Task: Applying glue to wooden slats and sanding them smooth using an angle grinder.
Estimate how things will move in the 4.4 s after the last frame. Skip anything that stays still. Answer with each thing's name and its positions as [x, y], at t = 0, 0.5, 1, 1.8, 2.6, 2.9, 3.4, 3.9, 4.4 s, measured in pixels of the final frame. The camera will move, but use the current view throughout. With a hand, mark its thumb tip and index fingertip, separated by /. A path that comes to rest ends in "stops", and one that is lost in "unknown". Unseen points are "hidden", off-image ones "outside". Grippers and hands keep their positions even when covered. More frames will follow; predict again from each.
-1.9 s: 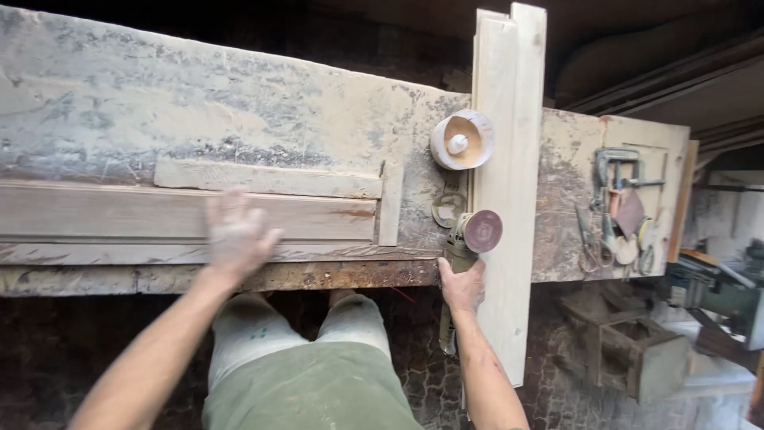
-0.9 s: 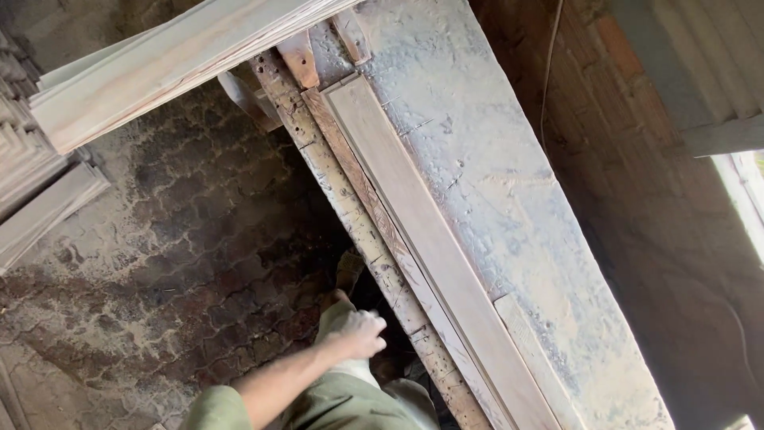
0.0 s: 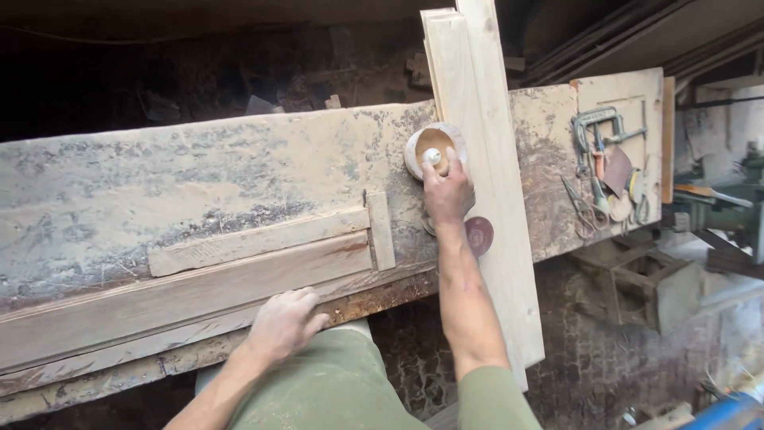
small white glue bottle: [432, 156] [364, 220] outside outside outside outside outside outside outside
left hand: [325, 318]/[314, 306] [341, 289]/[325, 249] outside outside outside outside outside outside outside
right hand: [428, 170]/[444, 154] [388, 215]/[389, 214] [63, 373]/[83, 317] outside [3, 338]/outside [4, 338]/outside [5, 337]/outside stops

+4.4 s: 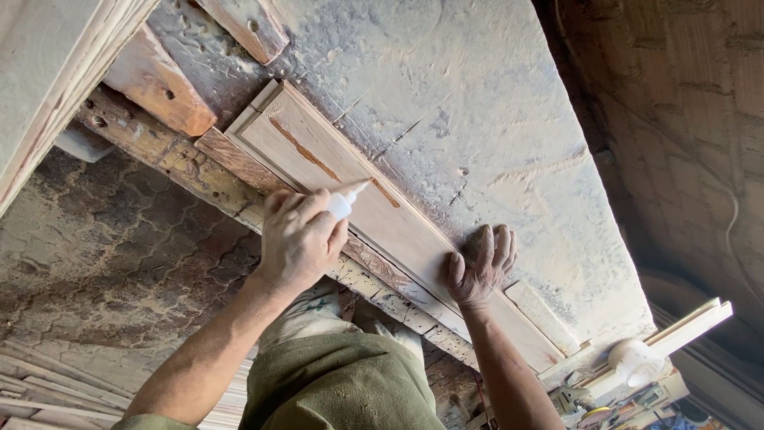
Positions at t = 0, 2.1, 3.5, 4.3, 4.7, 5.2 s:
small white glue bottle: [339, 205] [469, 371] [547, 414] [269, 129] [238, 96] [245, 83]
round brown sanding disc: hidden hidden hidden [430, 310] [399, 236] [408, 224]
left hand: [345, 214]/[334, 222] [476, 389]/[476, 363] outside/[554, 404] [286, 152]/[275, 130] [253, 123]/[244, 94] [254, 115]/[255, 88]
right hand: [450, 253]/[484, 225] [604, 347]/[612, 338] [577, 353]/[579, 354] [432, 300]/[440, 293] [394, 210]/[386, 213] [388, 225]/[409, 206]

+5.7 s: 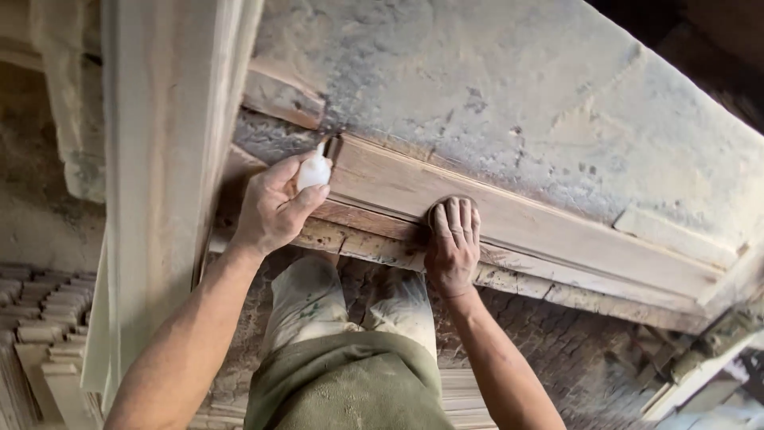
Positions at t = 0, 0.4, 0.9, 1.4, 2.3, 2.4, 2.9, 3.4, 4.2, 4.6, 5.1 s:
small white glue bottle: [314, 172] [309, 169] [314, 176] [388, 226] [409, 203] [400, 202] [369, 219] [320, 211] [336, 216] [344, 216] [507, 334]
round brown sanding disc: [451, 215] [400, 203] [500, 213] [537, 222] [594, 215] [594, 215] [595, 214] [594, 214] [590, 214] [594, 223] [564, 344]
left hand: [330, 191]/[320, 157] [324, 190]/[317, 159] [338, 194]/[327, 163] [397, 234]/[392, 229] [427, 208]/[407, 215] [418, 206]/[399, 213] [381, 227]/[369, 223] [333, 217]/[319, 219] [345, 215]/[338, 230] [359, 223]/[349, 216] [518, 356]/[519, 334]
right hand: [440, 233]/[435, 205] [392, 224]/[375, 200] [482, 227]/[482, 203] [526, 210]/[528, 192] [573, 218]/[588, 198] [573, 219]/[588, 199] [579, 220]/[589, 198] [577, 222]/[586, 200] [574, 223]/[586, 198] [576, 231]/[595, 204] [590, 365]/[591, 344]

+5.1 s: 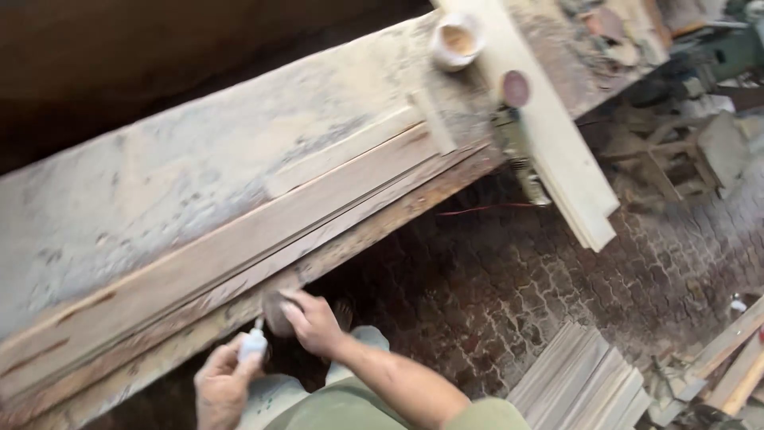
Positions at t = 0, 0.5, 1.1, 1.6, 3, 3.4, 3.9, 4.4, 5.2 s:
small white glue bottle: [252, 346] [406, 260] [463, 32] [460, 40] stops
round brown sanding disc: [282, 311] [461, 171] hidden hidden [466, 80] stops
angle grinder with sanding pad: [511, 134] [511, 134] [511, 134] [511, 134] [511, 134] [520, 149] [403, 205] [347, 259] [368, 210]
left hand: [256, 357]/[251, 339] [413, 273]/[411, 252] [467, 43]/[466, 27] [487, 91]/[471, 86] [489, 308]/[478, 308] [489, 282]/[482, 291] [426, 288]/[406, 272] [408, 330]/[396, 318] [373, 233]/[374, 235]
right hand: [288, 309]/[280, 293] [477, 172]/[469, 177] [510, 351]/[510, 359] [469, 365]/[463, 365] [506, 142]/[528, 111] [512, 147]/[506, 143] [408, 228]/[395, 217] [358, 272]/[341, 250] [377, 213]/[369, 207]

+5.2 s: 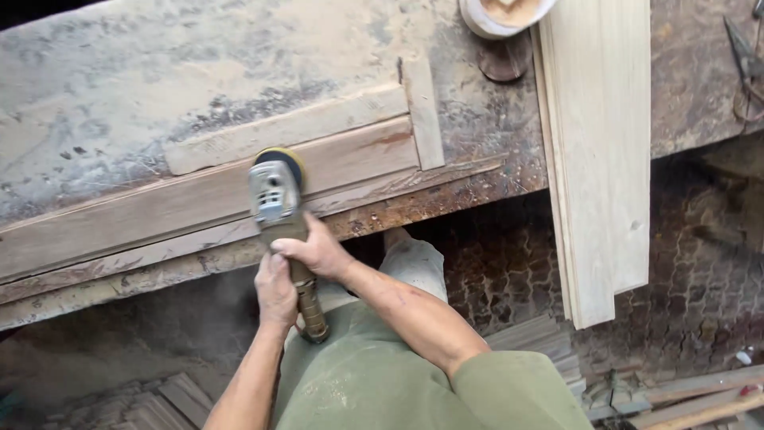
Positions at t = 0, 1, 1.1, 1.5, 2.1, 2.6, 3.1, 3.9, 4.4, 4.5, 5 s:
angle grinder with sanding pad: [283, 227] [349, 215] [336, 223] [345, 224] [393, 213] [335, 217] [287, 216] outside outside outside outside
left hand: [279, 258]/[290, 251] [347, 253]/[344, 241] [334, 259]/[337, 250] [341, 263]/[336, 246] [390, 248]/[376, 227] [329, 267]/[336, 250] [261, 251]/[271, 251] outside outside outside outside
right hand: [277, 248]/[282, 225] [340, 244]/[347, 216] [332, 245]/[339, 220] [334, 246]/[338, 221] [375, 237]/[384, 221] [321, 251]/[328, 235] [293, 231]/[287, 218] outside outside outside outside

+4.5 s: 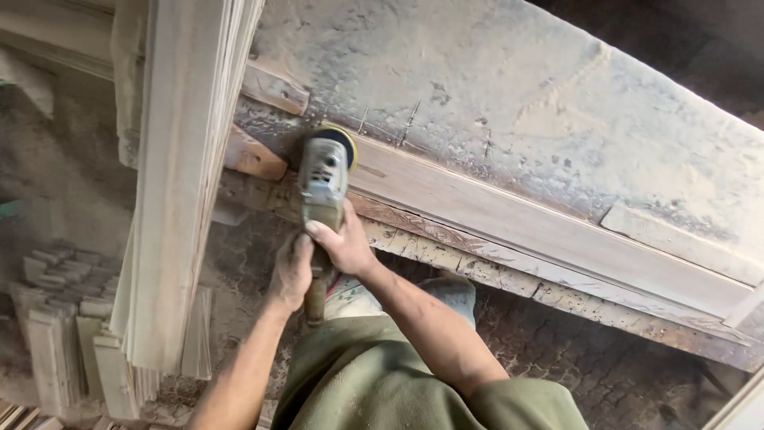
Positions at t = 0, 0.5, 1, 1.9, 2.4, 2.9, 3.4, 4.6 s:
angle grinder with sanding pad: [321, 203] [313, 206] [361, 226] [521, 274] [337, 236] [612, 316] [683, 332] [626, 294]
left hand: [317, 236]/[328, 231] [316, 239]/[330, 234] [344, 258]/[344, 254] [509, 306]/[484, 295] [324, 269]/[330, 259] [608, 339]/[589, 334] [695, 364]/[645, 345] [637, 328]/[597, 309]
right hand: [300, 226]/[319, 200] [298, 232]/[308, 209] [341, 246]/[336, 246] [499, 288]/[486, 282] [334, 264]/[344, 243] [593, 321]/[584, 312] [679, 336]/[655, 321] [599, 306]/[596, 293]

